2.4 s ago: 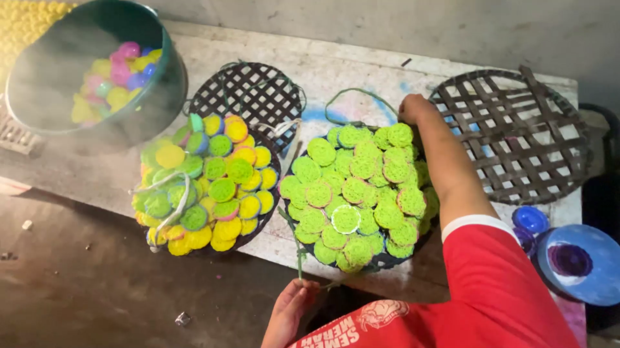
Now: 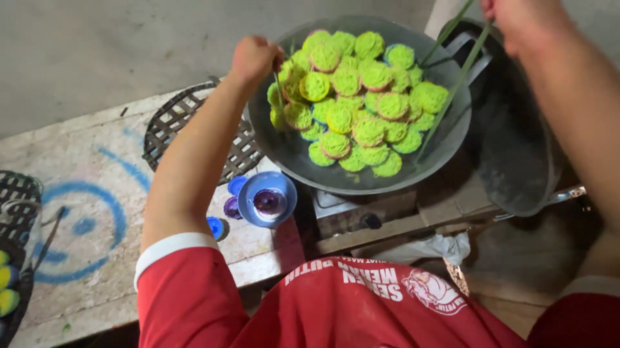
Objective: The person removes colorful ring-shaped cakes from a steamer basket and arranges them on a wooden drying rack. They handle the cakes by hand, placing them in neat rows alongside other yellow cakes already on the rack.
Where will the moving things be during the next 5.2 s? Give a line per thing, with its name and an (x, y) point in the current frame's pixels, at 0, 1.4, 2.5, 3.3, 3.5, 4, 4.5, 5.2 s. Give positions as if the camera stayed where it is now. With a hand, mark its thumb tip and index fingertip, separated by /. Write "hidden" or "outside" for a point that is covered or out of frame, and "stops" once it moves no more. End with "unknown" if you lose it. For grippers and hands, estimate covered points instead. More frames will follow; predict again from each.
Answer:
round steamer tray of green cakes: (356, 102) (273, 112) hidden hidden hidden hidden hidden hidden
large metal pot lid: (513, 126) (342, 73) (287, 78) (300, 126) (300, 126) (300, 126) hidden hidden
small blue mold: (213, 228) (190, 235) (196, 166) (178, 217) (156, 276) (123, 320) (15, 314) hidden
small blue mold: (237, 186) (237, 186) (237, 186) (203, 212) (189, 267) (169, 297) (66, 282) hidden
small purple mold: (233, 208) (233, 208) (233, 208) (260, 198) (267, 195) hidden hidden hidden
left hand: (275, 46)/(277, 60) (206, 245)/(184, 221) (215, 170)/(188, 155) (184, 212)/(182, 205) (160, 273)/(159, 259) (140, 324)/(98, 302) outside outside
right hand: outside/(470, 0) (324, 42)/(320, 29) (278, 59)/(271, 45) (213, 217)/(206, 207) (226, 224)/(212, 200) (173, 284)/(174, 262) (16, 305)/(26, 308) outside

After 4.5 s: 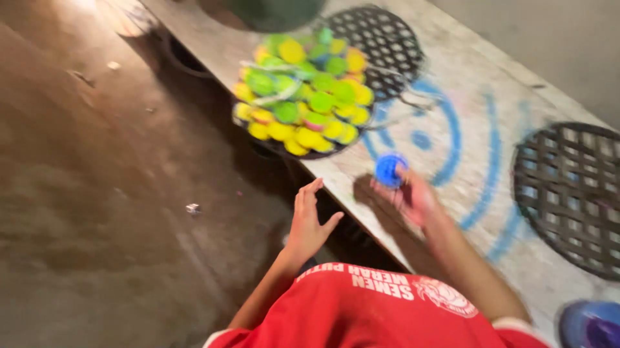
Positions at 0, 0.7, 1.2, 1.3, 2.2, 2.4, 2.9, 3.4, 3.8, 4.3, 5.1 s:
round black lattice tray with green string: (373, 50) (373, 50) (350, 82) (351, 85) (548, 214) (553, 234) (464, 142) (464, 142) (464, 142) (464, 142) hidden
round steamer tray of yellow and green cakes: (302, 95) (302, 95) (302, 95) (302, 95) (302, 95) (302, 95) (302, 95) (302, 95) (302, 95) (279, 123) (164, 54)
green plastic basin of molds: (271, 10) (271, 10) (271, 10) (271, 10) (271, 10) (271, 10) (269, 4) outside outside stops
yellow ring cake: (292, 51) (292, 51) (292, 51) (292, 51) (292, 51) (292, 51) (292, 51) (292, 51) (292, 51) (276, 80) (210, 46)
left hand: (341, 215)/(321, 178) (212, 181)/(199, 165) (192, 140)/(187, 135) (202, 146)/(218, 153) (192, 154)/(205, 162) (179, 122)/(182, 121) (235, 29)/(243, 31) (266, 4)/(259, 8) (202, 113)/(206, 112) (220, 128)/(229, 132) (136, 64)/(143, 62)
right hand: (399, 168)/(384, 168) (321, 6)/(319, 17) (388, 97)/(398, 101) (392, 102)/(401, 111) (554, 262)/(556, 256) (550, 262)/(552, 267) (387, 137)/(393, 130) (345, 137)/(353, 132) (348, 184)/(348, 181) (360, 170)/(356, 170) (258, 147)/(255, 149)

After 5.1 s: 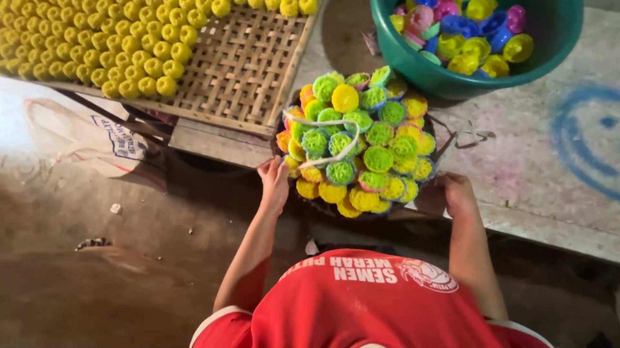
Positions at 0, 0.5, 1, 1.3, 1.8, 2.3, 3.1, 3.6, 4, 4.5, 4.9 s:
round steamer tray of yellow and green cakes: (356, 145) (445, 140) stops
yellow ring cake: (345, 99) (370, 101) (370, 101) (379, 118) (328, 83) (325, 107) stops
yellow ring cake: hidden hidden hidden hidden hidden hidden hidden hidden (364, 72) (337, 82) (339, 81)
green ring cake: hidden hidden hidden hidden hidden hidden hidden (288, 90) (282, 106) (284, 104) (285, 102)
small yellow mold: hidden hidden (364, 105) (378, 119) (330, 84) hidden hidden hidden hidden hidden hidden
small mint green mold: hidden hidden hidden hidden hidden hidden hidden (287, 86) (281, 102) (298, 52) hidden
small mint green mold: hidden hidden hidden hidden hidden hidden hidden hidden (367, 75) (346, 78) hidden
left hand: (284, 163)/(280, 154) (292, 179)/(281, 164) (214, 185)/(198, 182) (206, 169)/(182, 163) (208, 134)/(194, 118) (229, 132)/(222, 118) (327, 108)/(331, 100) (292, 98)/(292, 77) (289, 113)/(284, 89) (318, 73)/(301, 29) unknown
right hand: (441, 175)/(436, 178) (551, 95)/(553, 107) (417, 93)/(413, 89) (381, 104)/(381, 100) (334, 98)/(339, 74) unknown

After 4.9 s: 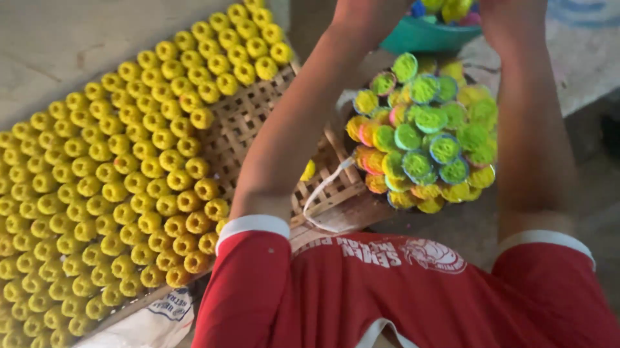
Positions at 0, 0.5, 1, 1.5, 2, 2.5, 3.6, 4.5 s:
green ring cake: hidden hidden (342, 133) (245, 146) (245, 141) stops
green ring cake: hidden hidden hidden (398, 107) (256, 161) stops
small blue mold: hidden hidden (343, 134) (235, 149) (238, 172) hidden hidden hidden
small mint green mold: hidden hidden hidden (398, 109) (247, 153) (247, 153) (274, 118) hidden
small mint green mold: hidden hidden hidden hidden hidden hidden (405, 60) (296, 98)
right hand: outside (424, 67)/(428, 64) (384, 98)/(383, 85) (393, 126)/(394, 89) (305, 132)/(294, 116) outside/(395, 14) (413, 52)/(422, 56) (306, 108)/(303, 75)

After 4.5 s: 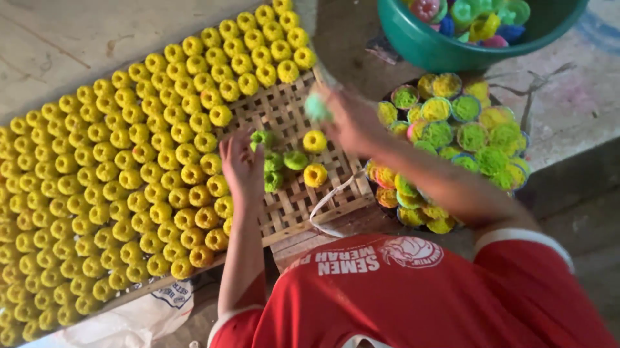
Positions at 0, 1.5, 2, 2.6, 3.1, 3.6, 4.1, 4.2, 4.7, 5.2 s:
green ring cake: hidden (363, 91) (273, 134) (273, 134) (282, 131) (275, 134) stops
green ring cake: hidden (246, 228) (238, 212) (250, 204) (267, 211) (247, 216) (253, 215) (252, 218) (262, 219) (262, 219)
small pink mold: hidden (359, 93) (273, 133) (273, 133) (279, 131) (292, 146) (282, 217) (293, 197) (378, 42) hidden
small mint green mold: hidden (247, 227) (239, 213) (253, 203) (272, 209) (270, 217) (273, 222) (277, 224) (365, 31) hidden
left hand: (262, 146)/(254, 131) (229, 206)/(210, 192) (247, 244)/(236, 233) (257, 216)/(248, 193) (277, 223)/(266, 195) (262, 214)/(246, 193) (277, 233)/(260, 213) (271, 235)/(256, 216) (249, 240)/(234, 227) (246, 212)/(235, 199)
right hand: (325, 118)/(326, 86) (365, 106)/(359, 83) (320, 198)/(318, 176) (312, 219)/(310, 204) (283, 143)/(274, 115) (288, 160)/(285, 139) (288, 232)/(270, 206) (291, 234)/(271, 212) (354, 90)/(379, 34) (279, 146)/(277, 131)

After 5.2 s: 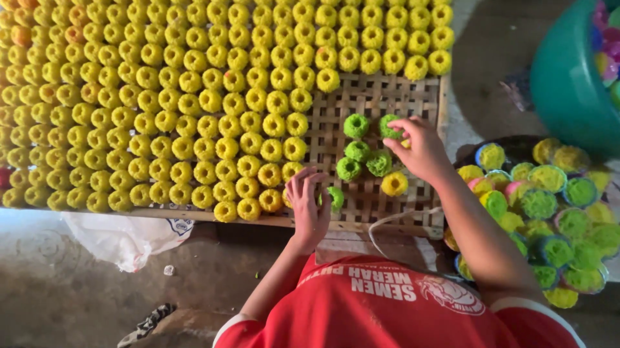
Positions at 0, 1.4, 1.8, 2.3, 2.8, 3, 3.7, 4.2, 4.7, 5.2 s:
green ring cake: (357, 151) (357, 151) (357, 151) (372, 155) (353, 134) (341, 118) (329, 109) stops
green ring cake: (390, 127) (402, 130) (402, 130) (397, 126) (384, 127) (363, 125) (355, 114) stops
left hand: (324, 193)/(323, 176) (330, 192)/(331, 173) (360, 175)/(364, 159) (370, 141)/(361, 140) (358, 138)/(351, 123) (339, 119)/(336, 99) (342, 151)/(344, 146) (326, 182)/(328, 164) (334, 183)/(339, 169) (354, 176)/(353, 156)
right hand: (385, 143)/(390, 127) (436, 115)/(494, 91) (471, 114)/(500, 87) (411, 125)/(415, 118) (386, 128)/(396, 115) (368, 119)/(376, 111) (386, 164)/(387, 160) (350, 239)/(366, 217) (360, 210)/(367, 200) (354, 187)/(365, 174)

